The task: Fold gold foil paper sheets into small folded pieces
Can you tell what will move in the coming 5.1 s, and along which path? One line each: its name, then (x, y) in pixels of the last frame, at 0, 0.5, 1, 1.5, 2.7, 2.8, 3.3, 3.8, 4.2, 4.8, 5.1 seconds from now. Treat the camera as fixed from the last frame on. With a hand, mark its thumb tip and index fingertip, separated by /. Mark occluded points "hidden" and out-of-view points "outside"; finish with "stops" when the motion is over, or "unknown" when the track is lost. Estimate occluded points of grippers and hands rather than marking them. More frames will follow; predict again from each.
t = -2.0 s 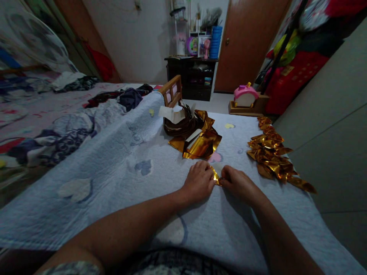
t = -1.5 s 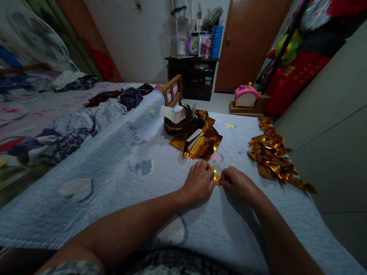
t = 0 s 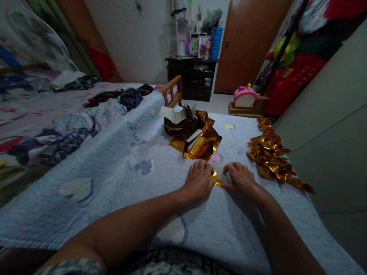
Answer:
small gold foil sheet with white backing: (217, 176) (218, 171) (219, 167) (215, 178) (211, 180) (211, 181) stops
left hand: (214, 180)/(213, 174) (213, 183)/(219, 163) (217, 174)/(209, 153) (213, 174)/(215, 169) (208, 174)/(208, 174) (210, 174)/(210, 176) (211, 176)/(210, 178) stops
right hand: (223, 183)/(223, 174) (216, 180)/(215, 156) (216, 167)/(222, 160) (220, 167)/(218, 166) (218, 175)/(217, 175) (218, 174)/(217, 174) (216, 173)/(216, 174) (218, 178)/(214, 179) (215, 179)/(212, 180) stops

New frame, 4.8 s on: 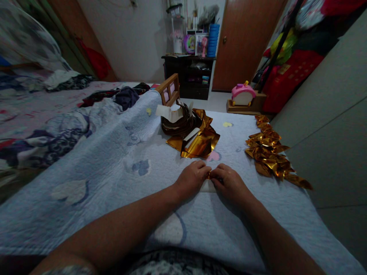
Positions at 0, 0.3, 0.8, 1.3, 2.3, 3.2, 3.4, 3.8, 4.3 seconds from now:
left hand: (210, 174)/(210, 176) (210, 175)/(210, 176) (210, 175)/(209, 176) (209, 179)/(209, 178) (208, 180)/(208, 179) (206, 185)/(209, 181) (207, 187)/(208, 183) (207, 185)/(210, 179) (207, 186)/(208, 183)
right hand: (213, 178)/(209, 179) (213, 178)/(208, 178) (213, 178)/(207, 179) (215, 178)/(208, 180) (230, 194)/(214, 182) (215, 179)/(208, 180) (215, 181)/(207, 180) (223, 187)/(208, 179) (226, 188)/(219, 189)

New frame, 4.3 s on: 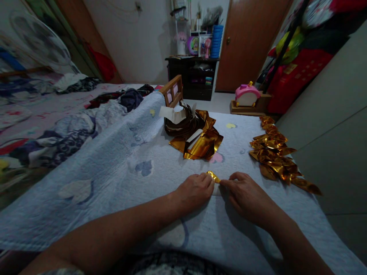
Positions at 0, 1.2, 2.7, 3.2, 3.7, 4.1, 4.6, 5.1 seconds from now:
small gold foil sheet with white backing: (214, 182) (205, 182) (209, 182) (209, 183) (207, 184) (210, 181) stops
left hand: (209, 189)/(211, 186) (199, 190)/(199, 191) (205, 178)/(203, 177) (205, 181)/(205, 178) (209, 175)/(205, 182) (209, 178)/(211, 171) (207, 175)/(211, 174) (204, 173)/(211, 173)
right hand: (229, 192)/(222, 192) (212, 185)/(204, 183) (221, 176)/(215, 178) (216, 180)/(217, 181) (212, 181)/(210, 183) (214, 176)/(214, 180) (216, 173)/(217, 173) (225, 185)/(211, 172)

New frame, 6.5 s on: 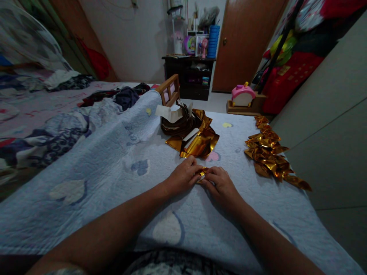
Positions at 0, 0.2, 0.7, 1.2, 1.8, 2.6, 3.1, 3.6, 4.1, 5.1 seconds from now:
left hand: (200, 176)/(204, 172) (201, 176)/(204, 172) (199, 177)/(205, 174) (200, 177)/(205, 174) (199, 179)/(201, 177) stops
right hand: (203, 180)/(201, 183) (204, 179)/(203, 182) (205, 178)/(205, 181) (204, 176)/(205, 180) (204, 177)/(205, 181) (204, 177)/(204, 180) (205, 176)/(204, 180) (204, 176)/(204, 180) (205, 176)/(204, 179) (203, 179)/(204, 173)

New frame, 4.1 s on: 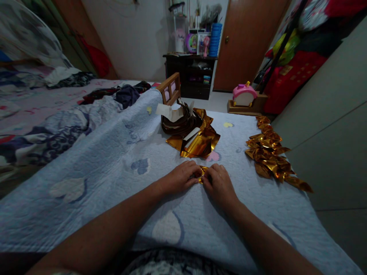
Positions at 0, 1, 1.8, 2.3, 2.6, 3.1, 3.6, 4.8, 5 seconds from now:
left hand: (200, 181)/(200, 178) (199, 181)/(200, 178) (199, 182)/(202, 179) (204, 184)/(201, 178) (205, 179)/(198, 159) (204, 181)/(202, 182) (205, 181)/(205, 180) (206, 186)/(206, 185) (206, 187)/(207, 186)
right hand: (205, 176)/(204, 179) (203, 179)/(204, 173) (209, 179)/(212, 172) (209, 181)/(213, 172) (206, 177)/(213, 164) (211, 177)/(212, 162) (211, 175)/(210, 162) (212, 171)/(209, 166) (210, 167)/(209, 166)

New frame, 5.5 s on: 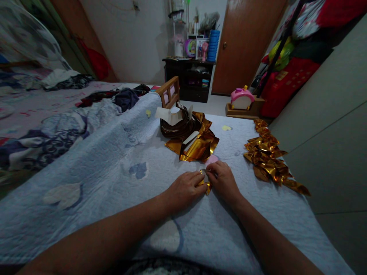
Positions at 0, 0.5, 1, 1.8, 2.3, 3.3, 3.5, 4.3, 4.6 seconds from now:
right hand: (209, 172)/(206, 172) (206, 176)/(203, 177) (206, 176)/(203, 179) (208, 177)/(203, 179) (210, 178)/(201, 175) (206, 178)/(202, 177) (207, 179)/(202, 175) (220, 182)/(210, 179) (217, 174)/(215, 177)

